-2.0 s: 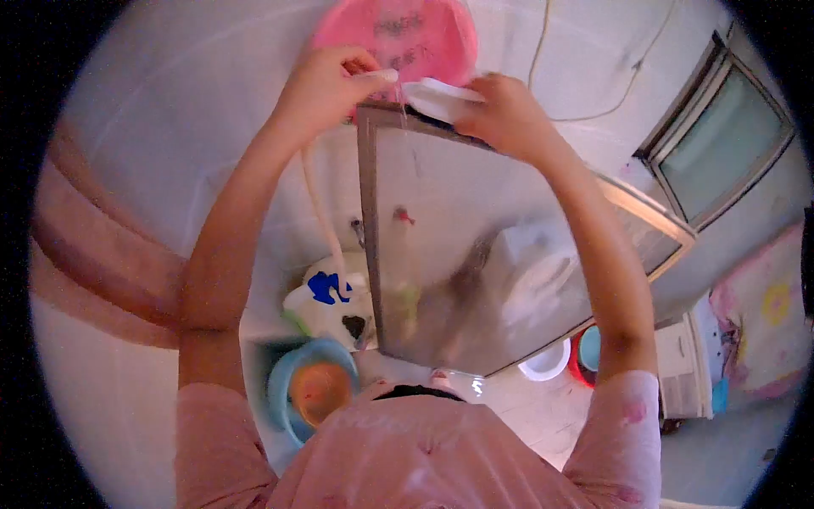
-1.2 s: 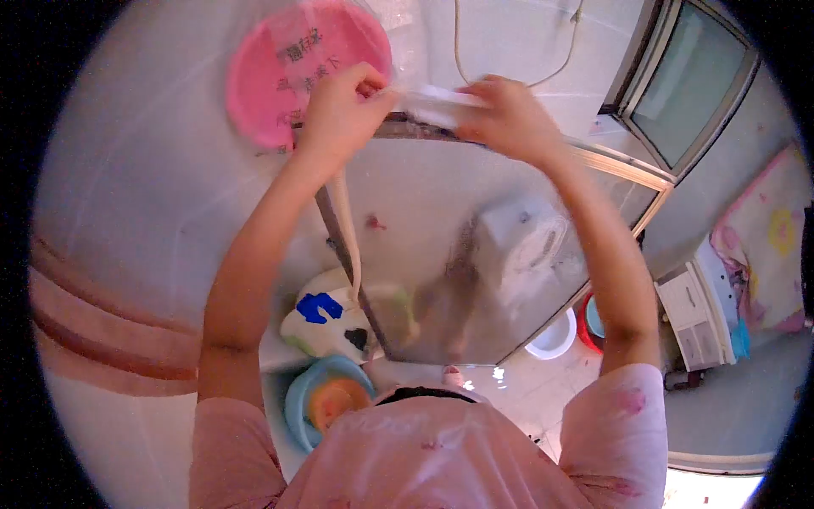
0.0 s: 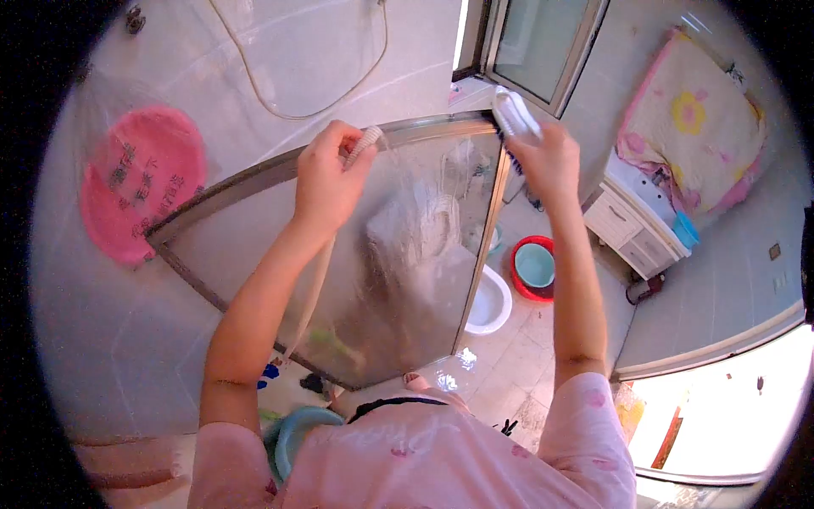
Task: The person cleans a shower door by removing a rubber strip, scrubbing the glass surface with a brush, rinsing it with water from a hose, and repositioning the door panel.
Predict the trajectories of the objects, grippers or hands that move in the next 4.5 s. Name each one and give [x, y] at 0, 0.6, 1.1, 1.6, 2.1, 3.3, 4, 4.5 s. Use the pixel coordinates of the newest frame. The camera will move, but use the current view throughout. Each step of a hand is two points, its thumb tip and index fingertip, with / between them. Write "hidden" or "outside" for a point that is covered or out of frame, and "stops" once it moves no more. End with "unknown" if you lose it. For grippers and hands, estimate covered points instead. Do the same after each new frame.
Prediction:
white scrub brush with blue bristles: [514, 122] [254, 175] [533, 123] [269, 162] [134, 253] [270, 343] [263, 334] [272, 345]
beige water hose: [320, 270] [242, 307] [282, 293] [229, 319] [179, 361] [238, 336] hidden hidden
left hand: [370, 149]/[360, 142] [229, 185]/[225, 188] [292, 171]/[285, 171] [206, 202]/[203, 207] [137, 286]/[138, 286] [235, 289]/[230, 281] [269, 252]/[272, 250] [269, 252]/[271, 255]
right hand: [510, 141]/[530, 133] [269, 204]/[283, 175] [533, 133]/[553, 138] [276, 194]/[298, 163] [147, 272]/[146, 241] [272, 333]/[270, 342] [268, 326]/[266, 335] [276, 338]/[276, 345]

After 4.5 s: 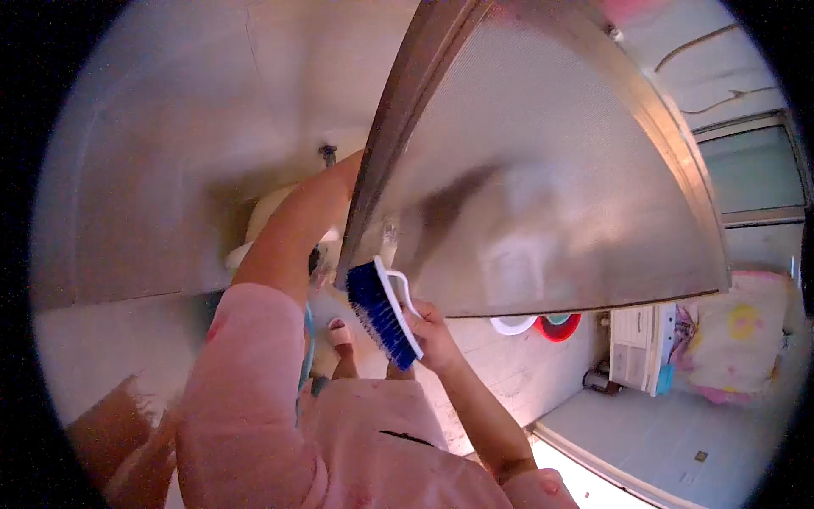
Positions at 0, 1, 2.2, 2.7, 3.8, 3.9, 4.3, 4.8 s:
white scrub brush with blue bristles: [384, 312] [366, 118] [499, 94] [536, 179] [542, 156] [468, 178] [420, 161] [398, 267]
beige water hose: hidden [294, 216] [364, 280] [459, 286] [446, 271] [458, 259] [429, 267] [425, 275]
left hand: [399, 139]/[396, 142] [270, 236]/[314, 260] [333, 304]/[357, 316] [429, 309]/[430, 324] [420, 296]/[429, 312] [422, 292]/[433, 305] [392, 300]/[410, 309] [397, 295]/[398, 312]

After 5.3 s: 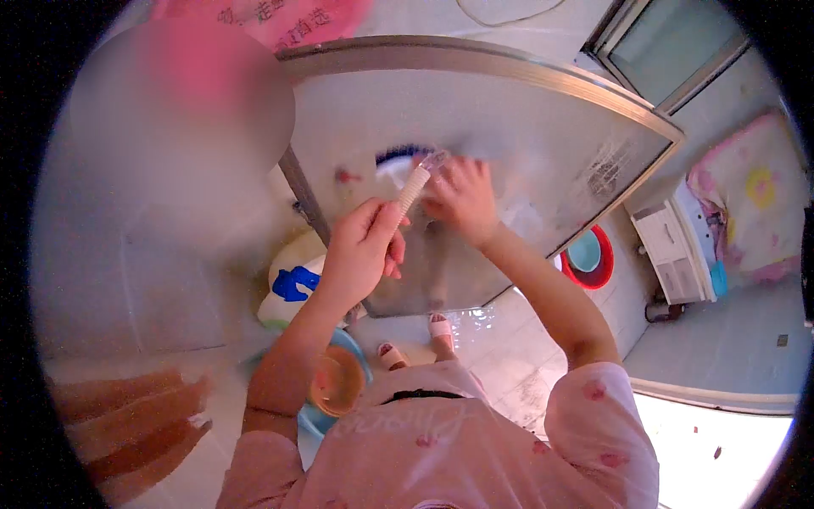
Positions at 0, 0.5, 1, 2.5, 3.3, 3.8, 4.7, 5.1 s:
white scrub brush with blue bristles: [404, 168] [421, 170] [475, 201] [560, 227] [622, 195] [591, 222] [536, 217] [485, 227]
beige water hose: [410, 193] [420, 204] [509, 205] [593, 217] [603, 206] [587, 220] [553, 238] [475, 273]
left hand: [395, 205]/[403, 224] [406, 218]/[412, 236] [498, 217]/[499, 232] [587, 224]/[582, 234] [599, 214]/[592, 222] [586, 227]/[581, 233] [552, 251]/[546, 254] [479, 288]/[476, 290]
right hand: [430, 202]/[419, 161] [450, 204]/[441, 166] [499, 225]/[488, 201] [562, 240]/[567, 219] [618, 205]/[627, 194] [584, 233]/[603, 215] [535, 234]/[547, 203] [497, 248]/[497, 222]

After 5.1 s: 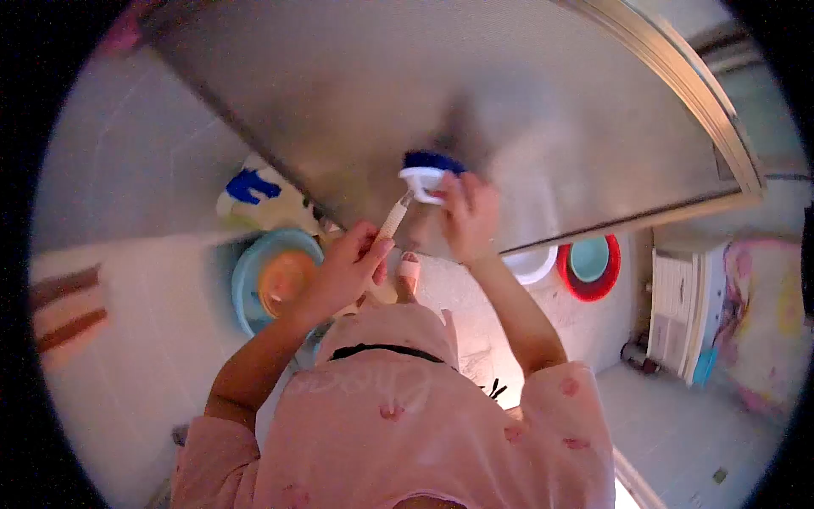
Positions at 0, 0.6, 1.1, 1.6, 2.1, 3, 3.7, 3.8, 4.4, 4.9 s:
white scrub brush with blue bristles: [432, 176] [350, 174] [363, 184] [366, 190] [366, 184] [373, 180] [299, 169] [285, 155] [245, 98] [251, 104]
beige water hose: [392, 224] [323, 216] [337, 222] [344, 232] [334, 224] [317, 191] [281, 196] [271, 191] [262, 191] [266, 250]
left hand: [387, 243]/[387, 244] [324, 233]/[326, 239] [338, 235]/[340, 241] [341, 241]/[344, 244] [334, 231]/[334, 234] [319, 191]/[325, 200] [281, 197]/[290, 202] [271, 193]/[278, 201] [261, 195]/[271, 199] [262, 197]/[274, 198]
right hand: [442, 206]/[447, 175] [368, 185]/[355, 164] [383, 194]/[370, 175] [381, 202]/[372, 181] [380, 203]/[372, 183] [373, 199]/[379, 174] [313, 185]/[304, 160] [299, 174]/[293, 144] [241, 85]/[232, 89] [251, 104]/[241, 103]

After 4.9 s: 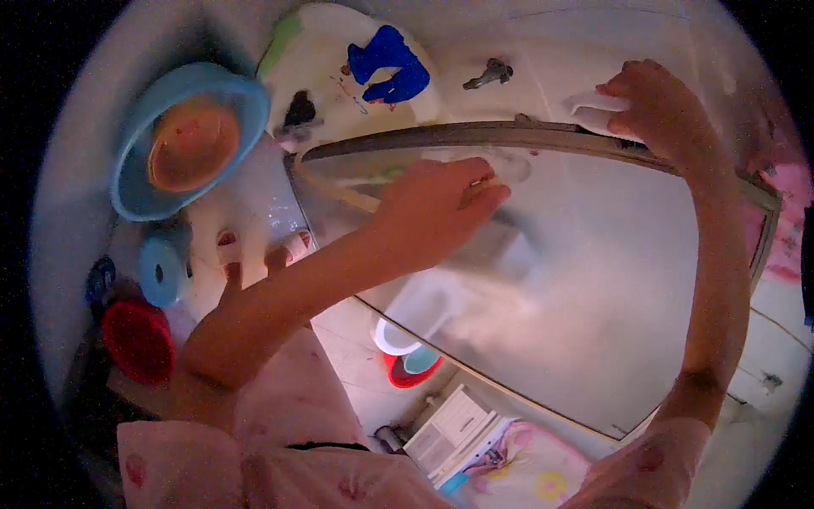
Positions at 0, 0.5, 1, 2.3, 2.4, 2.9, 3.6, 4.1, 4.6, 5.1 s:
white scrub brush with blue bristles: [603, 117] [601, 114] [568, 112] [406, 170] [471, 171] [394, 194] [428, 212] [339, 202] [348, 165] [433, 275]
beige water hose: [350, 197] [344, 193] [330, 207] [288, 227] [293, 230] [308, 215] [309, 230] [293, 217] [285, 203] [303, 256]
left hand: [502, 194]/[481, 195] [498, 185]/[481, 187] [467, 197]/[451, 200] [368, 236]/[361, 235] [375, 249]/[368, 250] [382, 232]/[373, 231] [376, 265]/[362, 266] [343, 246]/[338, 244] [332, 231]/[329, 227] [354, 298]/[346, 295]
right hand: [608, 124]/[600, 93] [606, 117]/[597, 86] [568, 109]/[567, 88] [422, 186]/[422, 158] [464, 198]/[479, 165] [395, 221]/[412, 201] [414, 230]/[445, 222] [348, 220]/[353, 200] [340, 185]/[359, 167] [416, 285]/[436, 280]

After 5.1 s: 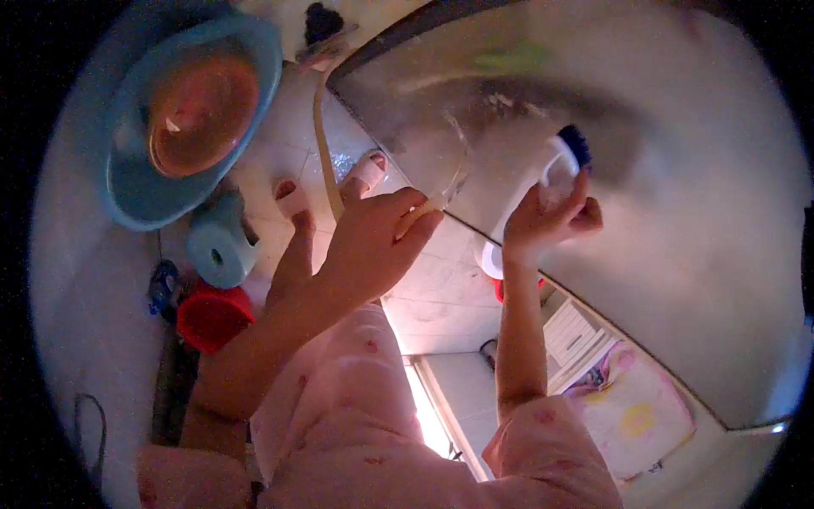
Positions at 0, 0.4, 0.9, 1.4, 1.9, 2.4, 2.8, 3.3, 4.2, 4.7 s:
white scrub brush with blue bristles: [563, 163] [433, 140] [565, 176] [589, 244] [505, 189] [490, 136] [605, 210] [525, 200] [572, 233] [481, 110]
beige water hose: [327, 165] [332, 148] [428, 165] [427, 181] [439, 192] [458, 189] [439, 193] [468, 151] [428, 169] [400, 138]
left hand: [435, 217]/[421, 215] [426, 199]/[415, 186] [533, 243]/[521, 233] [520, 246]/[507, 248] [527, 262]/[519, 249] [544, 251]/[531, 230] [534, 255]/[520, 240] [552, 191]/[538, 196] [529, 206]/[513, 212] [467, 162]/[458, 178]
right hand: [537, 183]/[570, 170] [442, 156]/[445, 131] [547, 189]/[581, 185] [576, 260]/[607, 248] [507, 205]/[519, 192] [506, 150]/[526, 158] [573, 216]/[616, 218] [513, 223]/[539, 205] [551, 240]/[588, 239] [466, 129]/[494, 112]

